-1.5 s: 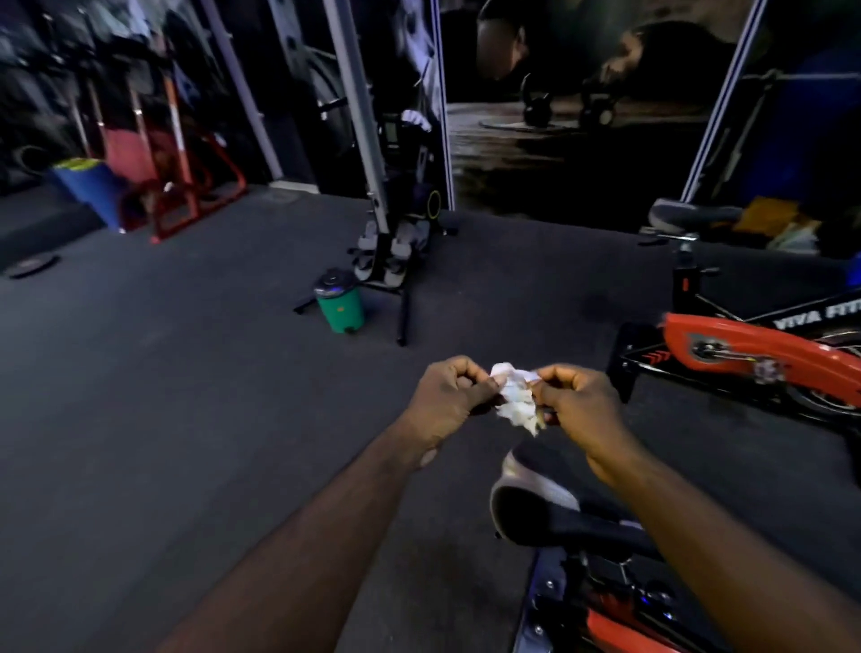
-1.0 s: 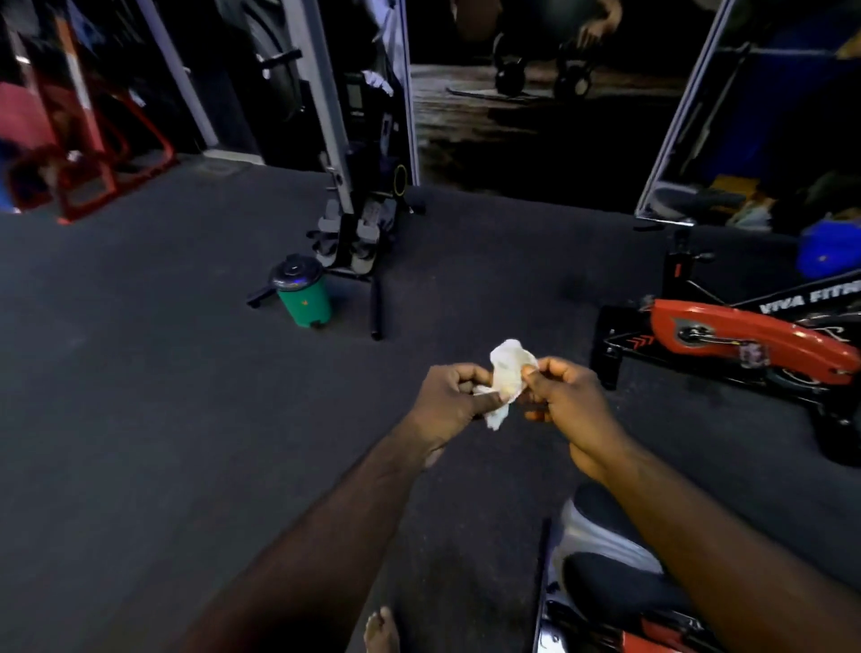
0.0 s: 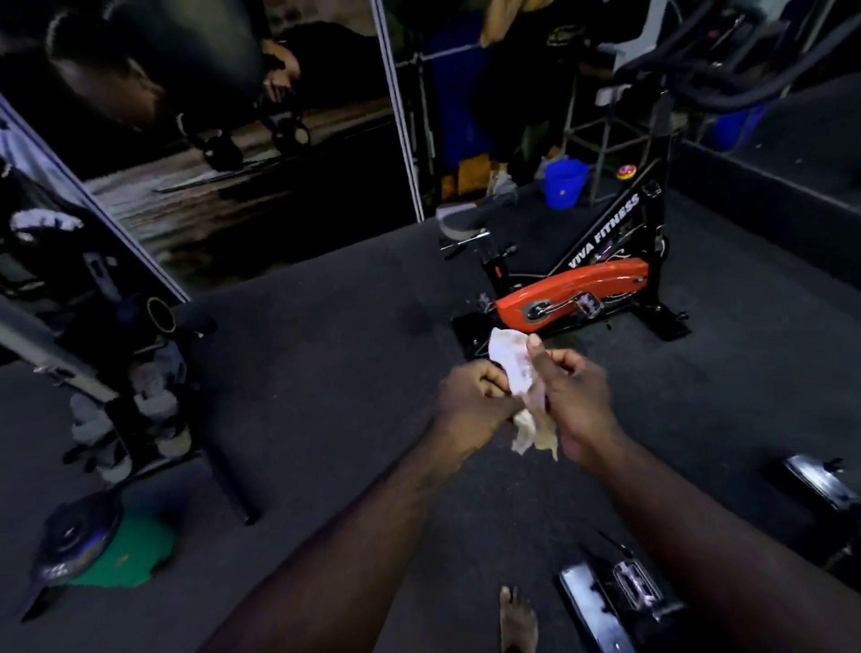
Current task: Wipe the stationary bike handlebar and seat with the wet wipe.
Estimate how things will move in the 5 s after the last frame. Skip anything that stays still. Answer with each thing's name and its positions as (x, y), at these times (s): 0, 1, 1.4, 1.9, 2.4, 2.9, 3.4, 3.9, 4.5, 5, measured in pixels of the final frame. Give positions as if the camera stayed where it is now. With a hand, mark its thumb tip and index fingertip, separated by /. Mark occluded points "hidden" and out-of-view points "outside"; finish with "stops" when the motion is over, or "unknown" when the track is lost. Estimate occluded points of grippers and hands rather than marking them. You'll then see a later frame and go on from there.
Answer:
white wet wipe: (522, 384) (631, 266) (747, 284) outside outside outside outside outside outside outside
left hand: (527, 406)/(510, 398) (607, 242)/(615, 226) (737, 274)/(758, 258) outside outside outside outside outside outside outside
right hand: (528, 342)/(528, 366) (663, 277)/(661, 251) (766, 290)/(796, 273) outside outside outside outside outside outside outside

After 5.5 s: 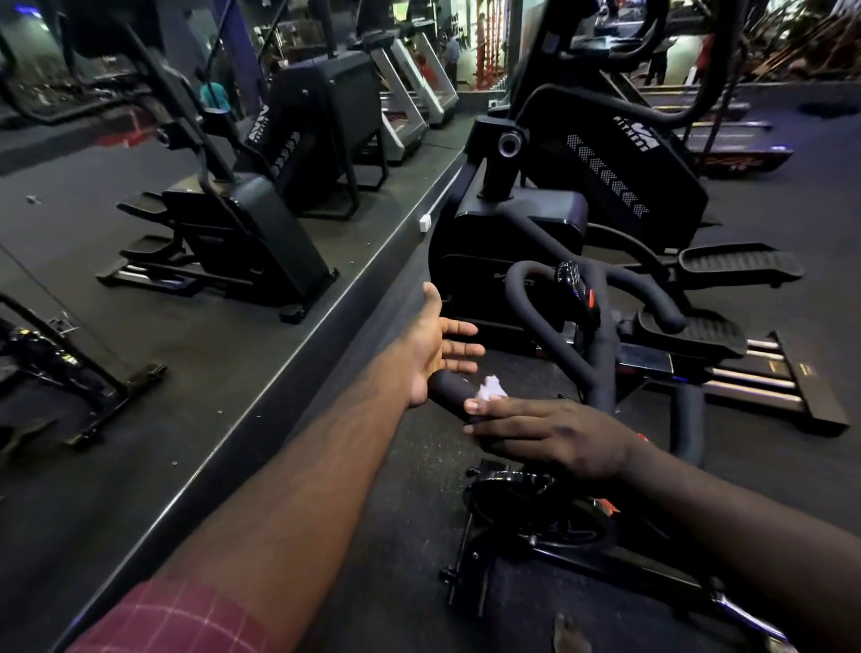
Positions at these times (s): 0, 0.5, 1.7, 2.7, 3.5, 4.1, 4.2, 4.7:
white wet wipe: (490, 390) (505, 407) (534, 437) (534, 413) (529, 423) (611, 447) (569, 486) (603, 418)
left hand: (430, 286)/(474, 339) (454, 299)/(448, 344) (442, 332)/(424, 352) (447, 323)/(420, 347) (453, 339)/(445, 358) (468, 344)/(450, 343) (492, 351)/(464, 351) (538, 410)/(504, 407)
right hand: (503, 439)/(482, 430) (520, 422)/(499, 400) (545, 438)/(532, 423) (545, 397)/(531, 397) (570, 426)/(530, 425) (613, 482)/(600, 476) (586, 476)/(567, 470) (620, 458)/(592, 428)

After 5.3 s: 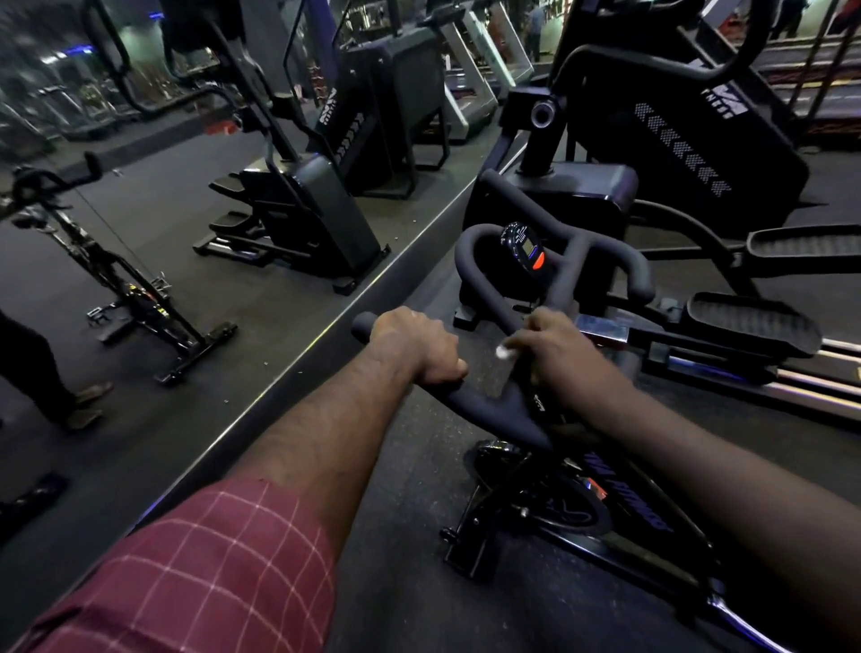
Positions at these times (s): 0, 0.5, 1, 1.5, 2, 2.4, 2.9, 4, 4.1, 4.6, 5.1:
white wet wipe: (504, 351) (549, 318) (562, 329) (518, 383) (497, 403) (528, 414) (555, 429) hidden hidden hidden (604, 356)
left hand: (465, 360)/(438, 362) (465, 360)/(442, 357) (468, 357)/(447, 352) (467, 358)/(452, 353) (467, 360)/(447, 353) (505, 372)/(483, 372) (514, 363)/(484, 368) (560, 367)/(516, 358) (560, 367)/(514, 358) (560, 365)/(512, 358) (559, 364)/(505, 367)
right hand: (521, 365)/(509, 356) (572, 337)/(561, 327) (563, 339)/(562, 341) (500, 437)/(480, 405) (495, 453)/(477, 445) (551, 433)/(531, 416) (559, 483)/(542, 480) (595, 350)/(607, 361) (609, 347)/(614, 350) (599, 374)/(603, 382) (624, 349)/(613, 348)

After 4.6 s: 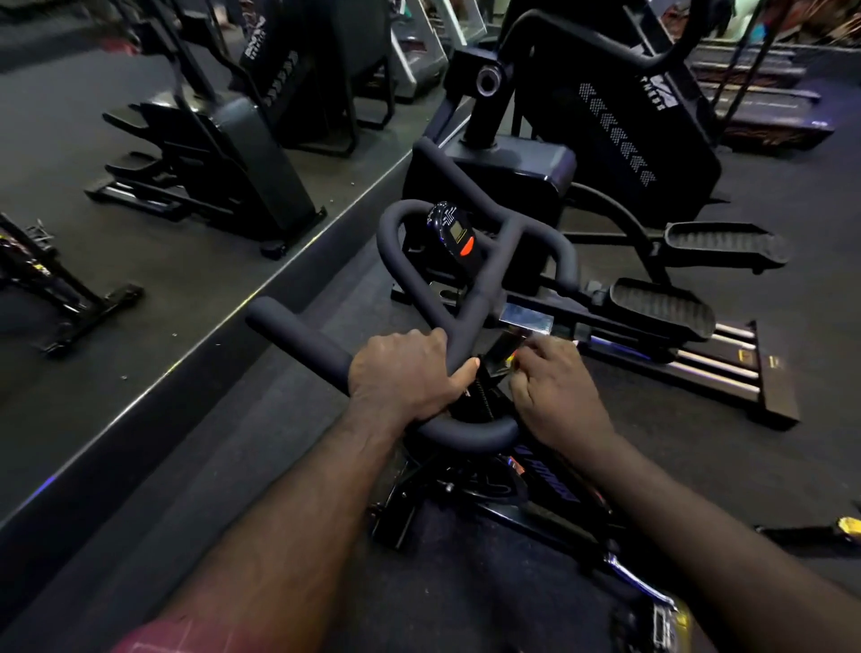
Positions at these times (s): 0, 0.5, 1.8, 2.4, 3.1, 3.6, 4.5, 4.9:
white wet wipe: hidden (526, 349) (518, 360) (550, 345) (452, 271) (378, 232) (403, 229) (409, 217)
left hand: (480, 360)/(433, 350) (479, 359)/(425, 359) (482, 361)/(428, 366) (470, 355)/(427, 359) (396, 306)/(361, 313) (338, 281)/(326, 275) (342, 296)/(324, 287) (345, 291)/(327, 284)
right hand: (520, 369)/(522, 376) (546, 343)/(535, 342) (530, 388)/(519, 361) (557, 368)/(546, 338) (484, 276)/(472, 263) (400, 265)/(398, 259) (418, 260)/(407, 255) (404, 249)/(400, 244)

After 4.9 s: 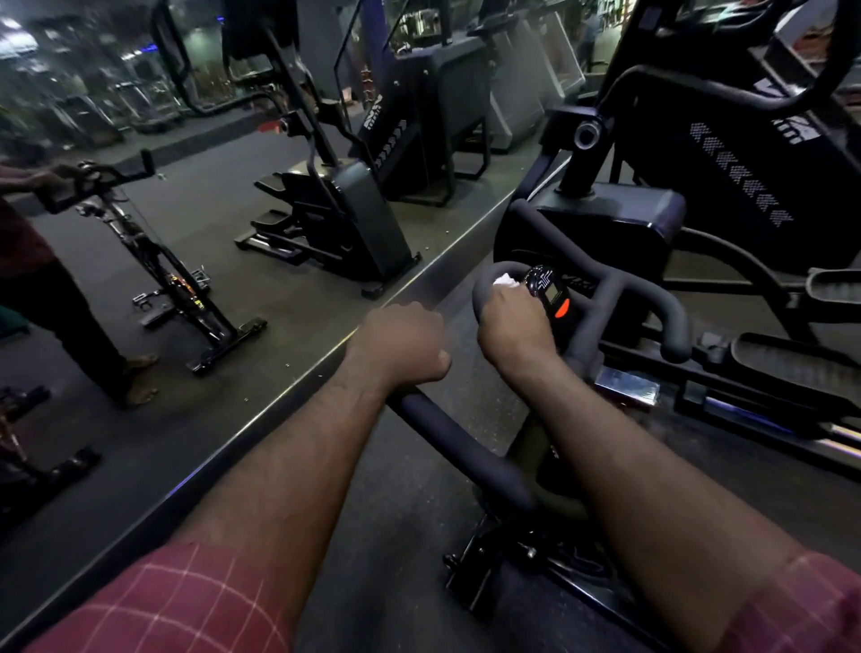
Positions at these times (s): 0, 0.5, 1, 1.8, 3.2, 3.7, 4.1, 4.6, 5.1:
white wet wipe: (506, 283) (472, 299) (473, 313) (552, 372) (632, 374) (531, 289) (547, 279) (538, 275) (556, 272)
left hand: (442, 351)/(426, 342) (443, 354)/(427, 346) (442, 349)/(426, 346) (475, 297)/(466, 303) (495, 254)/(489, 274) (478, 252)/(481, 282) (469, 260)/(481, 294) (478, 259)/(487, 296) (481, 256)/(486, 294)
right hand: (499, 313)/(495, 307) (492, 322)/(490, 321) (503, 337)/(490, 341) (584, 395)/(563, 363) (658, 406)/(653, 406) (551, 290)/(546, 279) (555, 282)/(553, 273) (552, 276)/(549, 265) (561, 273)/(566, 267)

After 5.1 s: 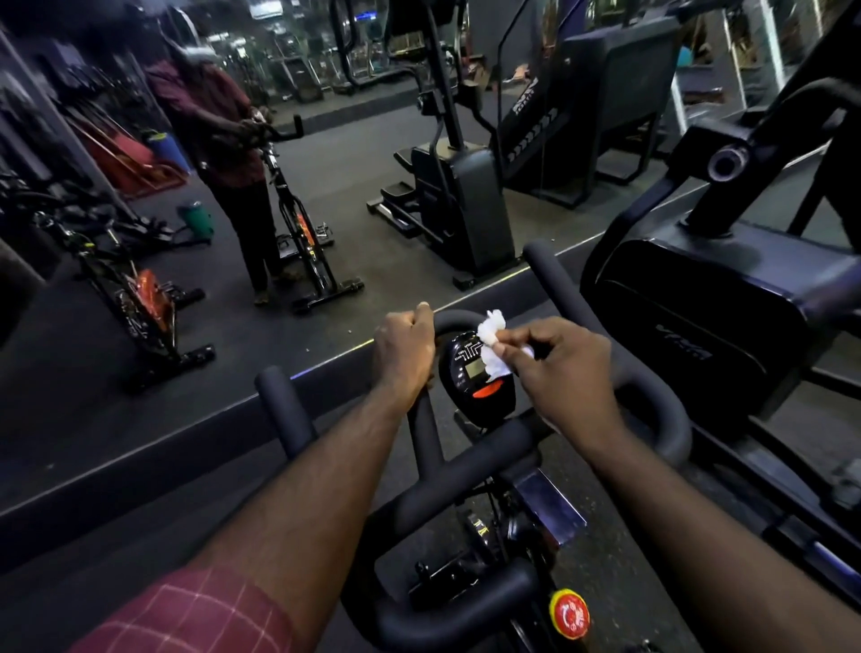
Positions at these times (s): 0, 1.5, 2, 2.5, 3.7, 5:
white wet wipe: (494, 343) (494, 413) (499, 407) (466, 375) (518, 385) (501, 410)
right hand: (501, 347)/(505, 342) (508, 425)/(502, 415) (514, 424)/(507, 415) (488, 370)/(485, 343) (522, 404)/(514, 376) (512, 437)/(503, 413)

